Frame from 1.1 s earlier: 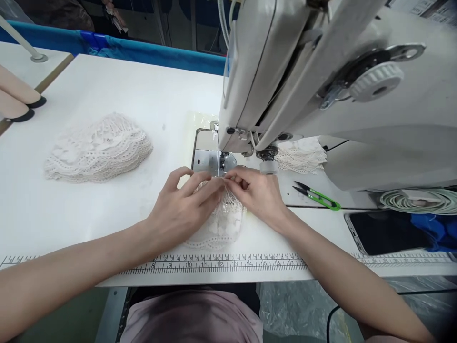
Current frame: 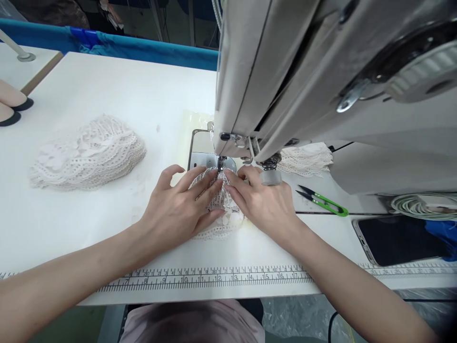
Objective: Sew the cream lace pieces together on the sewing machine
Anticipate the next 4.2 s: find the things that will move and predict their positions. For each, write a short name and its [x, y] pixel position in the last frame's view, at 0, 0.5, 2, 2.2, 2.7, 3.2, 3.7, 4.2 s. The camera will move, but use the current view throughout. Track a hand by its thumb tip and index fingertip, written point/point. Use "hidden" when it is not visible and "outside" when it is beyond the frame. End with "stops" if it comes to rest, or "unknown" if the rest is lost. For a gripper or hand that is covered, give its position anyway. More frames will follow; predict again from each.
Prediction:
cream lace piece: [220, 204] [222, 203] [222, 191] [221, 180] [222, 187] [217, 188] [222, 188] [224, 188]
left hand: [223, 204]/[224, 182] [223, 203]/[225, 181] [209, 191]/[214, 188] [214, 192]/[210, 187] [214, 197]/[199, 205] [208, 207]/[211, 203] [205, 207]/[222, 199] [205, 208]/[222, 201]
right hand: [229, 184]/[229, 175] [230, 183]/[229, 172] [239, 199]/[228, 204] [241, 186]/[231, 184] [240, 193]/[229, 194] [232, 206]/[222, 208] [272, 205]/[262, 180] [263, 191]/[265, 145]

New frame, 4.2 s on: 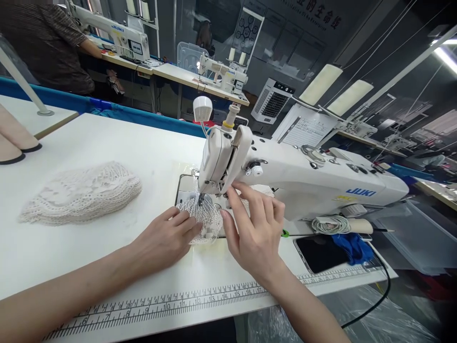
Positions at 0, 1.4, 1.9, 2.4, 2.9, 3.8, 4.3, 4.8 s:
cream lace piece: [204, 216] [200, 220] [201, 219] [200, 217] [201, 212] [204, 207] stops
left hand: [189, 233]/[203, 226] [190, 233]/[198, 226] [193, 232]/[202, 223] [195, 234]/[203, 221] [194, 225]/[204, 216] [199, 209]/[202, 216] [193, 226]/[204, 219] [194, 223]/[204, 215]
right hand: [226, 208]/[226, 186] [199, 258]/[207, 235] [210, 231]/[206, 235] [212, 227]/[207, 233] [213, 222]/[209, 227] [210, 211]/[205, 210] [209, 221]/[203, 224] [210, 217]/[205, 220]

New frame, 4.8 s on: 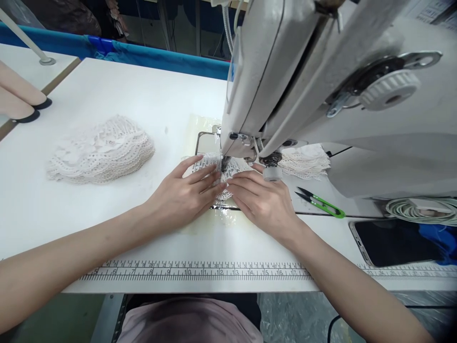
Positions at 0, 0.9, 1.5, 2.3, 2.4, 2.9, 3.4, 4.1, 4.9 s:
cream lace piece: [224, 174] [219, 162] [216, 155] [214, 145] [220, 162] [217, 196] [223, 201] [225, 199] [223, 184]
left hand: [214, 193]/[227, 184] [218, 195]/[226, 183] [217, 184]/[225, 173] [214, 182]/[218, 165] [213, 185]/[213, 169] [211, 184]/[223, 181] [221, 194]/[229, 179] [222, 193]/[229, 177] [215, 200]/[220, 190]
right hand: [236, 188]/[228, 190] [230, 190]/[227, 179] [231, 185]/[227, 172] [243, 183]/[228, 173] [245, 185]/[228, 180] [234, 193]/[225, 187] [237, 185]/[230, 177] [235, 186]/[230, 172] [234, 199]/[226, 191]

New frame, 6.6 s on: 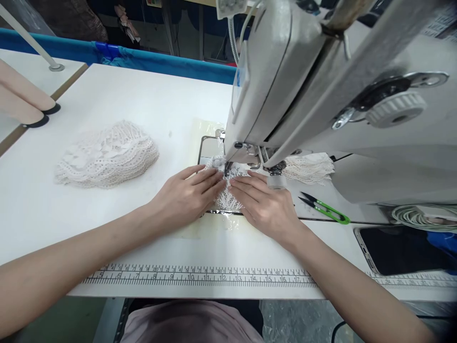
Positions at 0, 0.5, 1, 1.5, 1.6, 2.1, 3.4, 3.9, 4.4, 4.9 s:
cream lace piece: [226, 185] [225, 178] [222, 170] [219, 161] [219, 161] [218, 152] [212, 206] [210, 199] [206, 202] [212, 205]
left hand: [217, 194]/[228, 183] [215, 192]/[227, 184] [221, 205]/[227, 191] [221, 199]/[225, 182] [221, 198]/[225, 181] [220, 188]/[225, 169] [212, 193]/[216, 186] [200, 181]/[212, 178] [214, 190]/[216, 181] [221, 205]/[217, 198]
right hand: [243, 192]/[230, 189] [237, 197]/[226, 194] [239, 196]/[227, 192] [237, 191]/[229, 185] [235, 191]/[229, 183] [235, 190]/[231, 179] [218, 215]/[222, 204] [225, 208]/[233, 190] [226, 208]/[233, 192] [238, 203]/[230, 208]

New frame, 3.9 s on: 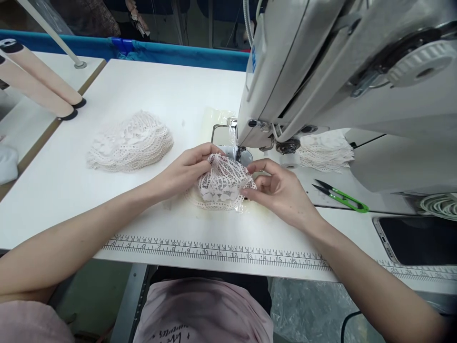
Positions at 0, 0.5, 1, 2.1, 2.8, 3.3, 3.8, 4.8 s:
cream lace piece: [223, 182] [219, 184] [226, 187] [224, 194] [218, 211] [222, 188] [225, 177] [225, 167]
left hand: [213, 165]/[225, 163] [227, 172]/[229, 165] [234, 187]/[230, 181] [226, 189]/[214, 199] [230, 194]/[231, 197] [228, 186]/[237, 177] [237, 189]/[244, 173] [239, 186]/[244, 168]
right hand: [237, 190]/[245, 175] [238, 190]/[246, 176] [250, 185]/[243, 189] [248, 192]/[244, 193] [243, 194]/[240, 198] [241, 174]/[240, 180] [255, 178]/[242, 171] [256, 177]/[246, 169]

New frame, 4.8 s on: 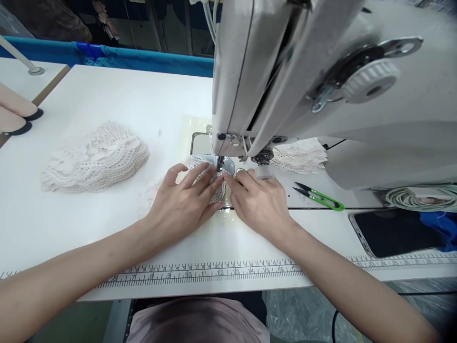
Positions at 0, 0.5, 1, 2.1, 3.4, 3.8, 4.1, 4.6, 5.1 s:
cream lace piece: [206, 178] [205, 175] [199, 168] [209, 172] [203, 163] [202, 162] [201, 160] [201, 155] [201, 153]
left hand: [221, 197]/[225, 178] [220, 192]/[224, 175] [197, 190]/[203, 195] [213, 190]/[216, 188] [212, 190]/[223, 181] [211, 197]/[221, 187] [213, 195]/[223, 185] [214, 189]/[223, 177] [217, 190]/[224, 175]
right hand: [238, 186]/[227, 177] [237, 184]/[227, 174] [230, 193]/[221, 188] [227, 186]/[223, 188] [229, 183]/[222, 181] [227, 192]/[221, 187] [227, 188]/[222, 183] [227, 184]/[224, 174] [227, 183]/[227, 169]

